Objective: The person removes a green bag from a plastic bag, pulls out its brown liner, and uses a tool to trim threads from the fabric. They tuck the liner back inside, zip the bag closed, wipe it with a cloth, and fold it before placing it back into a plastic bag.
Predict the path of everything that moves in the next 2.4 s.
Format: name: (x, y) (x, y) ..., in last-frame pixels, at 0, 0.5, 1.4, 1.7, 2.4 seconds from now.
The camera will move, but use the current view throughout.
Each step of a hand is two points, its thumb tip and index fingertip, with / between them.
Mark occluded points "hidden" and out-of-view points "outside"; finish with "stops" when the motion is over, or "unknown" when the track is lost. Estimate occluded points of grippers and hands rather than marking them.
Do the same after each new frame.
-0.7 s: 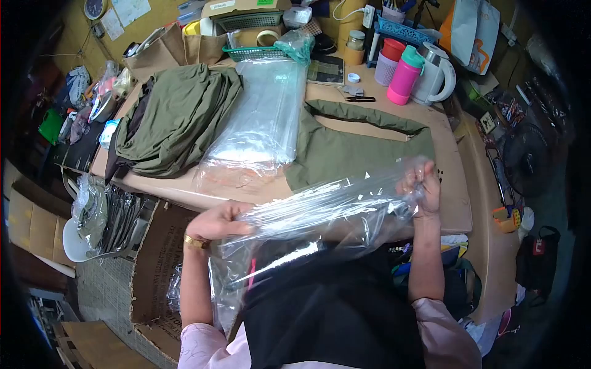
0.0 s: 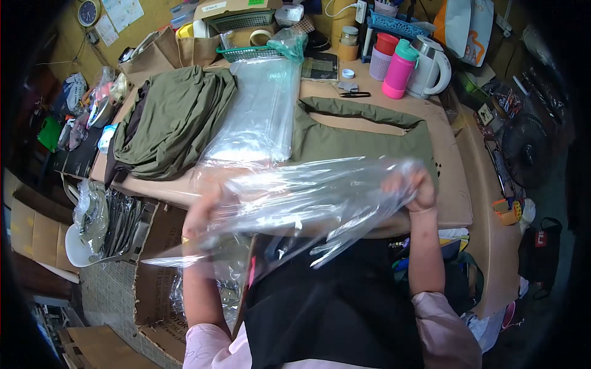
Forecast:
clear plastic bag: (305, 203) (320, 202) (263, 98) (308, 95) (317, 117)
olive green fabric shoulder bag: (360, 154) (360, 154) (360, 154) (386, 177) (378, 177)
left hand: (202, 188)/(213, 186) (224, 221)/(241, 217) (338, 166)/(331, 155) (356, 186)/(323, 154) (259, 150)/(257, 131)
right hand: (420, 169)/(401, 181) (421, 164)/(404, 162) (386, 230)/(386, 188) (419, 228)/(412, 214) (357, 163)/(356, 158)

